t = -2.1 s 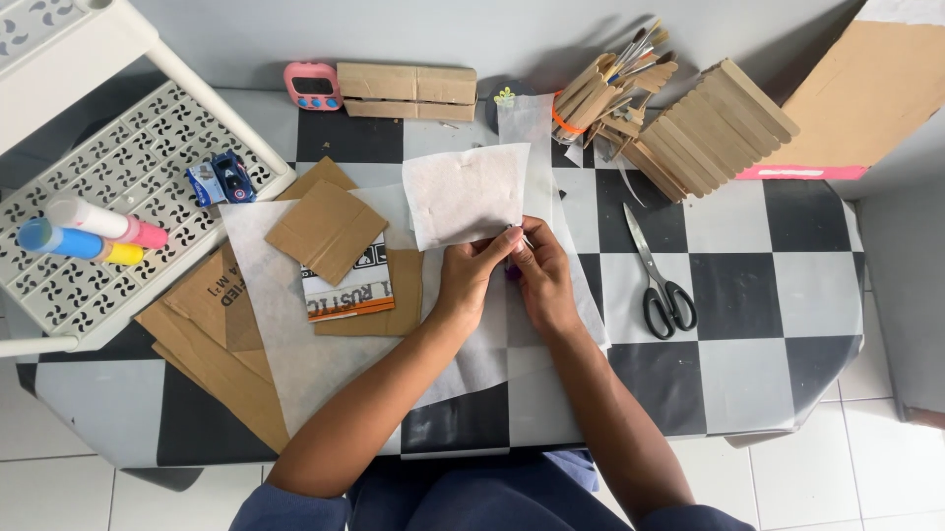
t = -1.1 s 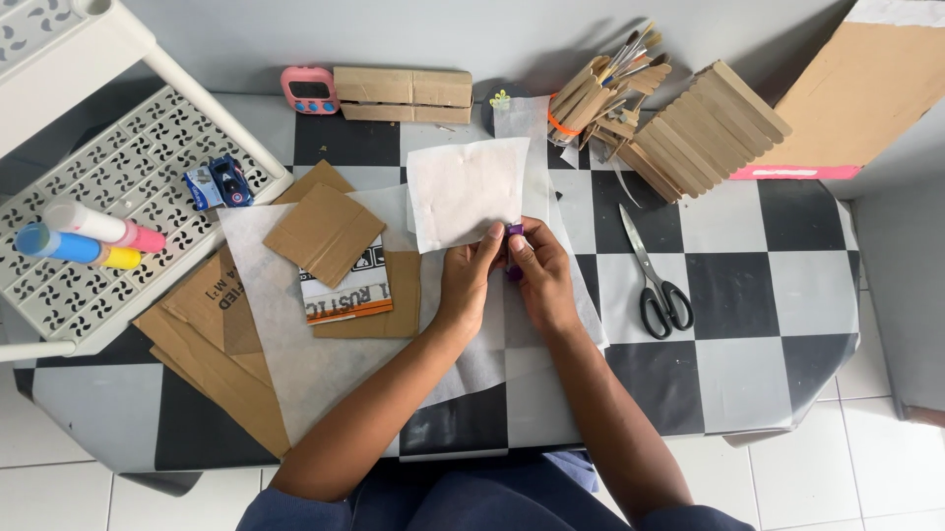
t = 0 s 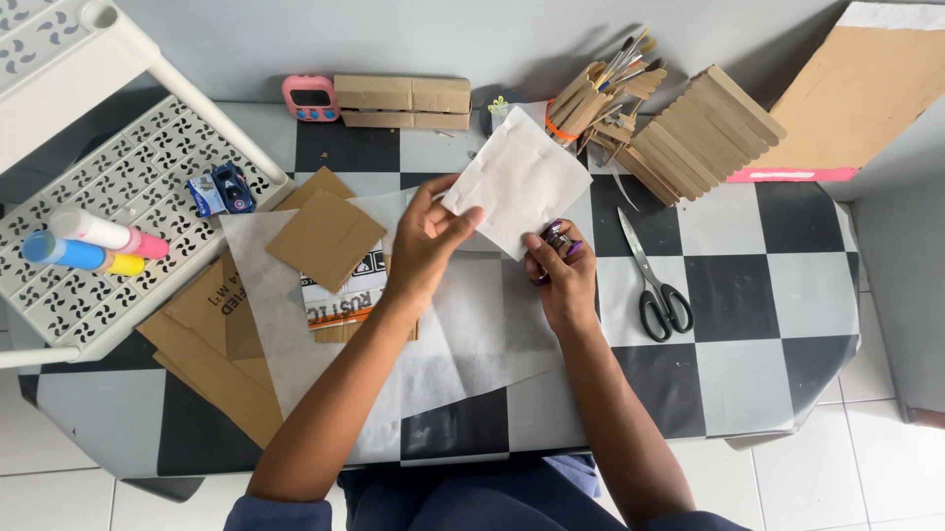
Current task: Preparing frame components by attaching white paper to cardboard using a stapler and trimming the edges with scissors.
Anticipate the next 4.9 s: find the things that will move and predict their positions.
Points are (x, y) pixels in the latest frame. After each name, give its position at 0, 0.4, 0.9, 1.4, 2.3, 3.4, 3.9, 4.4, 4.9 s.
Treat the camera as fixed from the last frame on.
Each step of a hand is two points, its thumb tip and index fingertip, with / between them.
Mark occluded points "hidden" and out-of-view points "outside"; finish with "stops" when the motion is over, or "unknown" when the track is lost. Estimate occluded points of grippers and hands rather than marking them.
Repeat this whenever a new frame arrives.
white paper-covered cardboard square: (518, 181) (549, 173) (526, 167) (541, 182) (556, 201) (553, 197) (553, 199) (543, 200) (536, 203)
small purple stapler: (560, 245) (563, 245) (521, 252) (523, 258) (521, 257) (522, 257) (523, 257) (517, 253) (512, 247)
left hand: (480, 214)/(463, 181) (520, 232)/(515, 231) (499, 223)/(497, 227) (509, 232)/(503, 228) (510, 239)/(505, 233) (513, 238)/(505, 234) (501, 229)/(502, 226) (530, 263)/(515, 240) (520, 249)/(504, 246)
right hand: (527, 237)/(540, 240) (534, 230)/(541, 236) (517, 242)/(504, 241) (514, 253)/(525, 248) (512, 260)/(521, 238) (516, 258)/(524, 235) (514, 256)/(522, 235) (510, 255)/(518, 239) (500, 248)/(508, 230)

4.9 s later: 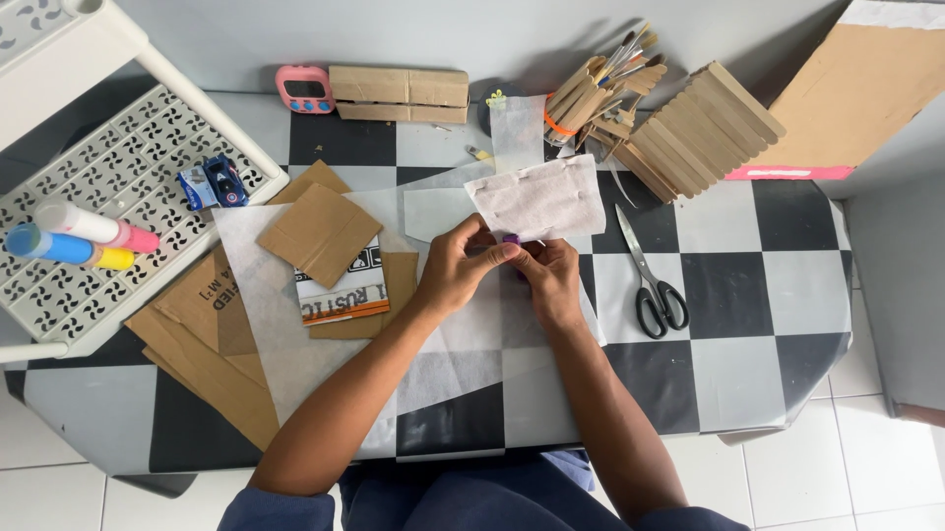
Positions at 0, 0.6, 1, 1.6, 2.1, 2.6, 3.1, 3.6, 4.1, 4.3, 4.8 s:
white paper-covered cardboard square: (537, 199) (520, 185) (521, 187) (516, 188) (515, 188) (512, 188) (519, 191) (521, 190) (519, 190) (518, 190) (508, 195)
small purple stapler: (512, 243) (527, 250) (547, 246) (551, 245) (550, 245) (550, 244) (551, 245) (550, 246) (546, 247) stops
left hand: (521, 245)/(505, 242) (489, 219)/(490, 230) (486, 221)/(485, 219) (480, 218)/(480, 209) (478, 216)/(480, 208) (478, 215)/(480, 209) (481, 215)/(479, 211) (481, 216)/(479, 211) (541, 232)/(532, 229) (554, 229)/(548, 236) (552, 236)/(542, 248)
right hand: (500, 245)/(508, 226) (517, 246)/(528, 232) (538, 241)/(548, 226) (542, 240)/(550, 221) (542, 241)/(550, 221) (543, 240)/(549, 222) (545, 238)/(550, 223) (547, 235)/(550, 222) (546, 234)/(545, 229) (547, 235)/(547, 232) (540, 236)/(540, 234)

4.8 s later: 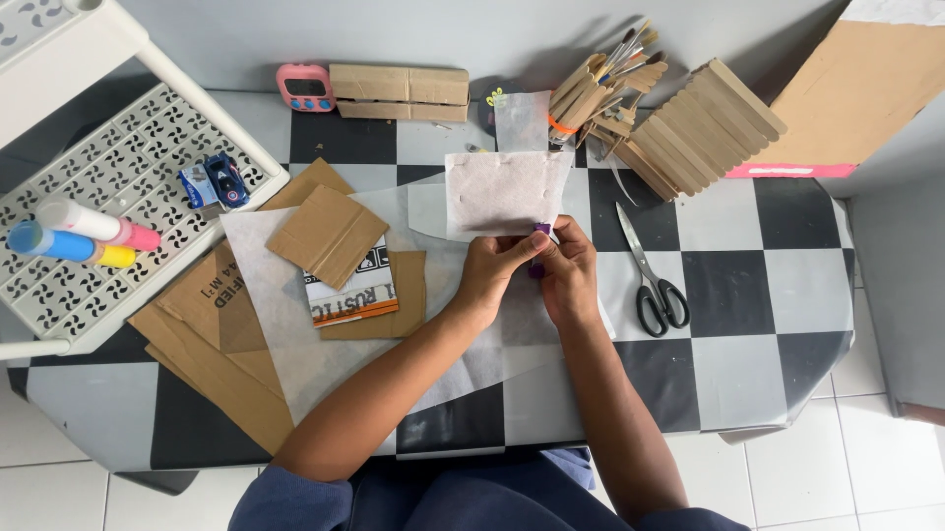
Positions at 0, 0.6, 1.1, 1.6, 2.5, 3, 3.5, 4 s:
white paper-covered cardboard square: (506, 193) (510, 194) (485, 177) (500, 185) (499, 185) (498, 188) (519, 191) (529, 194)
small purple stapler: (539, 248) (543, 248) (566, 252) (585, 285) stops
black-handled scissors: (648, 277) (648, 277) (648, 277) (648, 277) (657, 300) (657, 299) (616, 307) (613, 294)
left hand: (550, 234)/(541, 247) (546, 237)/(537, 245) (515, 221)/(514, 221) (523, 236)/(514, 234) (522, 236)/(512, 231) (523, 238)/(513, 231) (553, 242)/(538, 224) (567, 246)/(546, 222)
right hand: (538, 235)/(538, 233) (541, 233)/(541, 235) (544, 260)/(559, 231) (599, 279)/(614, 266) (646, 329)/(660, 305) (633, 339)/(645, 287) (569, 357)/(575, 293) (552, 343)/(567, 279)

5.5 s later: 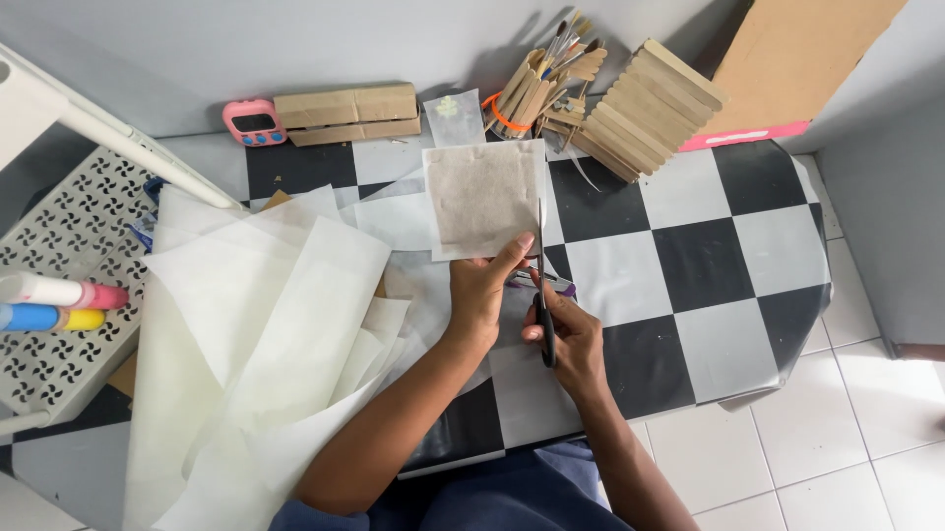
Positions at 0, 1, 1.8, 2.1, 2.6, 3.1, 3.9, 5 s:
white paper-covered cardboard square: (484, 199) (488, 216) (492, 233) (496, 239) (500, 242) (505, 241) (474, 206) (484, 209)
black-handled scissors: (542, 286) (541, 285) (542, 277) (547, 275) (553, 274) (598, 260) (560, 277) (544, 295)
left hand: (530, 247)/(513, 239) (534, 263)/(509, 239) (536, 286)/(520, 262) (543, 290)/(531, 267) (534, 286)/(529, 282) (521, 301)/(512, 297) (514, 260)/(500, 246) (526, 256)/(511, 244)
right hand: (521, 332)/(537, 274) (515, 330)/(538, 271) (515, 320)/(540, 266) (520, 315)/(546, 264) (523, 313)/(553, 261) (555, 290)/(579, 245) (522, 326)/(547, 265) (519, 342)/(531, 282)

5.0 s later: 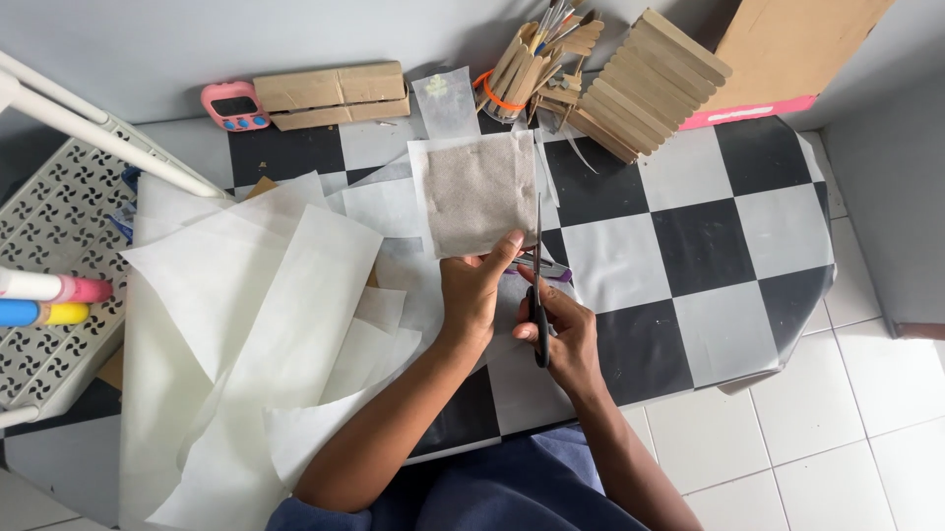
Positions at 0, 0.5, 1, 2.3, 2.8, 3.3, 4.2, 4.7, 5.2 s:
white paper-covered cardboard square: (475, 193) (478, 195) (485, 204) (523, 234) (550, 240) (527, 213) (479, 193) stops
black-handled scissors: (537, 282) (538, 283) (544, 278) (571, 277) (647, 254) (601, 268) (542, 289) stops
left hand: (519, 242)/(504, 229) (517, 247)/(504, 238) (524, 254)/(509, 244) (553, 295)/(544, 280) (529, 293)/(521, 284) (539, 247)/(519, 237) (500, 235)/(473, 218) stops
right hand: (512, 330)/(525, 268) (512, 331)/(523, 271) (514, 329)/(529, 268) (534, 312)/(557, 267) (595, 271)/(621, 245) (564, 305)/(580, 258) (512, 340)/(521, 281) stops

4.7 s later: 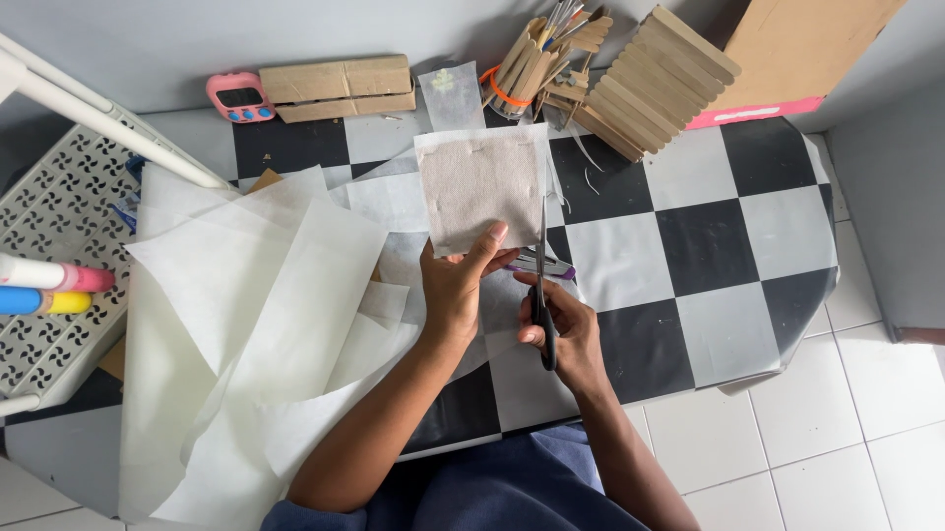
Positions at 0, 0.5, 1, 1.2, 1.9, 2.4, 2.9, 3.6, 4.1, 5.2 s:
white paper-covered cardboard square: (483, 189) (482, 189) (483, 190) (480, 192) (496, 203) (499, 208) (509, 215) (530, 231) (546, 243) (514, 211)
black-handled scissors: (542, 286) (543, 288) (542, 287) (541, 286) (553, 285) (555, 284) (561, 281) (577, 273) (592, 274) (591, 276)
left hand: (502, 235)/(473, 215) (501, 233)/(473, 219) (500, 234)/(473, 219) (500, 238)/(473, 221) (511, 243)/(485, 222) (512, 251)/(488, 234) (519, 262)/(502, 240) (551, 272)/(529, 249) (563, 284)/(546, 267) (535, 253)/(530, 250)
right hand: (514, 336)/(522, 278) (516, 337)/(523, 279) (515, 334)/(520, 278) (514, 332)/(520, 281) (526, 334)/(532, 279) (528, 332)/(532, 279) (532, 329)/(536, 285) (543, 313)/(548, 301) (555, 308)/(568, 266) (556, 312)/(570, 268)

